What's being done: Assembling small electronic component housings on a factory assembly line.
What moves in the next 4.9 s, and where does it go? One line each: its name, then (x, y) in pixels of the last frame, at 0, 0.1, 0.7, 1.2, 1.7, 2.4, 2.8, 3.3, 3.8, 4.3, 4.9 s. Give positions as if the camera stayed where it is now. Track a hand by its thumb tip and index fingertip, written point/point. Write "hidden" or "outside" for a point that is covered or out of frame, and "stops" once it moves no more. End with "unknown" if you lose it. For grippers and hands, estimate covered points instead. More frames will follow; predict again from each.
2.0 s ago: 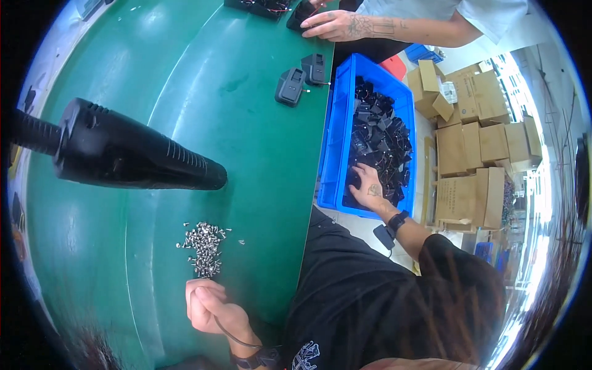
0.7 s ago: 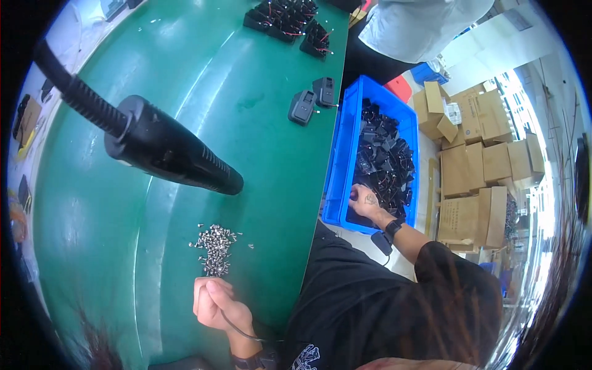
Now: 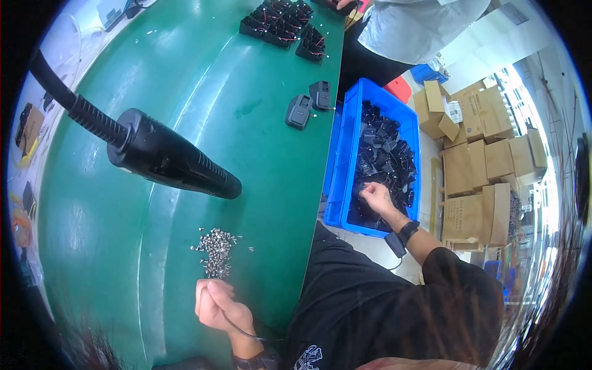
black plastic housing with wires: (364, 191) (367, 185) (331, 184) (313, 197) (282, 182) (239, 104) (241, 48) (242, 37) stops
right hand: (362, 193)/(366, 193) (365, 187)/(368, 183) (350, 179)/(315, 152) (330, 187)/(290, 166) (278, 197)/(275, 164) (238, 115)/(236, 91) (235, 59)/(234, 35) (242, 46)/(243, 29) (316, 128)/(318, 108) (340, 132)/(345, 113) (370, 183)/(375, 170)

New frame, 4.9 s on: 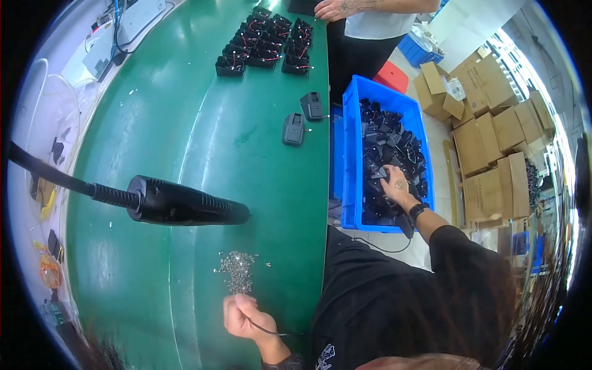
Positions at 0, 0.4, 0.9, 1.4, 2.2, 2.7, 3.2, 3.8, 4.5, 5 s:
black plastic housing with wires: (382, 173) (372, 185) (346, 200) (342, 190) (301, 134) (257, 78) (255, 67) (268, 65) stops
black plastic housing with wires: hidden hidden hidden hidden hidden hidden hidden hidden (389, 164) (361, 137)
right hand: (381, 180)/(384, 166) (370, 155)/(353, 160) (339, 171)/(310, 172) (341, 167)/(319, 162) (296, 111)/(291, 105) (254, 88)/(240, 64) (261, 82)/(259, 73) (373, 150)/(379, 131) (388, 167)/(392, 168) (371, 137)/(369, 141)

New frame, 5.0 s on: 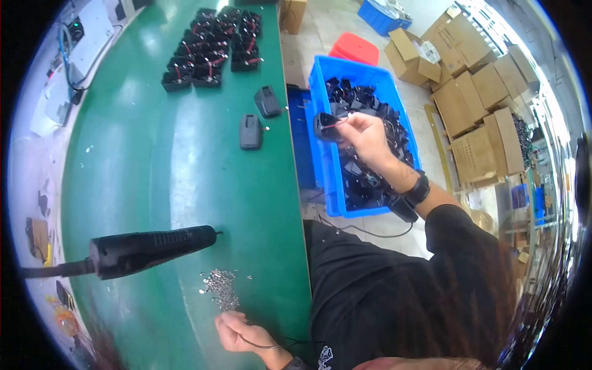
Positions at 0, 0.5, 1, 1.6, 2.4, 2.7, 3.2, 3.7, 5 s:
black plastic housing with wires: (327, 127) (248, 153) (454, 238) (521, 307) (409, 245) (279, 183) (264, 178) (266, 132) (223, 125)
left hand: (221, 316)/(240, 323) (228, 310)/(244, 316) stops
right hand: (338, 125)/(336, 129) (248, 158)/(245, 175) (425, 216)/(400, 228) (517, 315)/(472, 346) (380, 242)/(330, 263) (255, 184)/(232, 209) (247, 175)/(226, 185) (280, 127)/(283, 126) (352, 175)/(353, 162)

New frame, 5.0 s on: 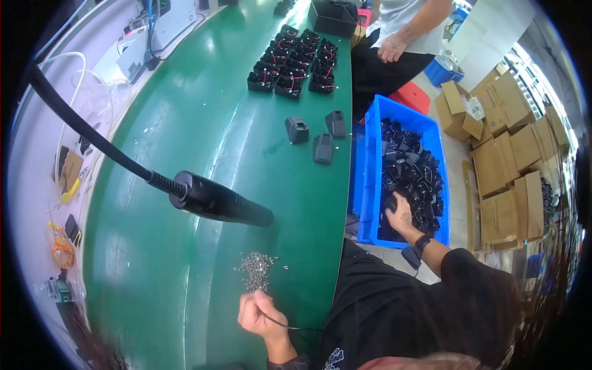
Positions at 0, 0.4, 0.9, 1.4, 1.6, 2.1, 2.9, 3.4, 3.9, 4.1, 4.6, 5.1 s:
black plastic housing with wires: (389, 203) (388, 201) (395, 176) (371, 183) (370, 180) (298, 173) (302, 162) stops
black plastic housing with wires: hidden hidden hidden hidden hidden hidden (398, 210) (397, 189) (390, 183) (389, 184) (387, 186) (385, 193)
right hand: (388, 207)/(391, 196) (386, 210)/(389, 193) (395, 178)/(394, 165) (384, 174)/(371, 157) (384, 172)/(370, 156) (304, 181)/(298, 159) (396, 217)/(401, 201) (393, 194)/(399, 179) (402, 169)/(372, 154) (402, 167)/(371, 152) (398, 170)/(369, 160) (394, 170)/(362, 166)

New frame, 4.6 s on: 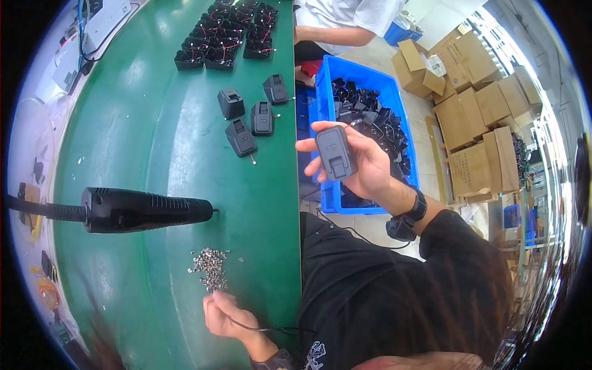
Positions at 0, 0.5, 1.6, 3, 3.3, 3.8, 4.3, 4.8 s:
black plastic housing with wires: (231, 103) (231, 103) (231, 103) (231, 103) (231, 103) (224, 102) (224, 100) (214, 96)
black plastic housing with wires: (240, 138) (240, 138) (240, 138) (240, 138) (240, 138) (233, 125) (236, 120) (228, 114)
black plastic housing with wires: (336, 154) (334, 162) (199, 83) (187, 71) stops
black plastic housing with wires: (276, 89) (276, 89) (276, 89) (276, 89) (276, 89) (244, 84) (246, 83) (236, 80)
left hand: (214, 293)/(231, 303) (213, 293)/(231, 306) (225, 288)/(236, 298) (221, 287)/(234, 297) (223, 285)/(237, 296) stops
right hand: (351, 132)/(314, 124) (345, 132)/(305, 132) (214, 85)/(184, 87) (258, 128)/(260, 77) (231, 144)/(223, 93) (229, 134)/(232, 95) (230, 128)/(233, 98) (224, 121)/(217, 89)

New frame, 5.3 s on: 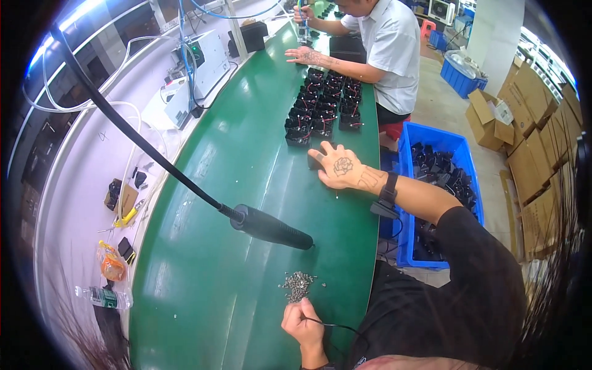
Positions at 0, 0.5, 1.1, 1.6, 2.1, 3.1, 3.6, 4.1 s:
black plastic housing with wires: (314, 161) (306, 164) (304, 164) (311, 166) (319, 169) (430, 179) (324, 187) (317, 208)
black plastic housing with wires: hidden hidden hidden hidden (332, 186) (338, 168) stops
left hand: (304, 300)/(309, 310) (302, 299)/(308, 309) (302, 299)/(308, 310) (302, 300)/(307, 310) (300, 300)/(308, 311) (293, 304)/(303, 316) (300, 301)/(306, 311) (299, 303)/(297, 304)
right hand: (322, 172)/(312, 152) (311, 169)/(304, 157) (308, 170)/(299, 155) (314, 175)/(305, 156) (320, 181)/(315, 157) (437, 169)/(431, 173) (335, 200)/(318, 180) (336, 212)/(312, 192)

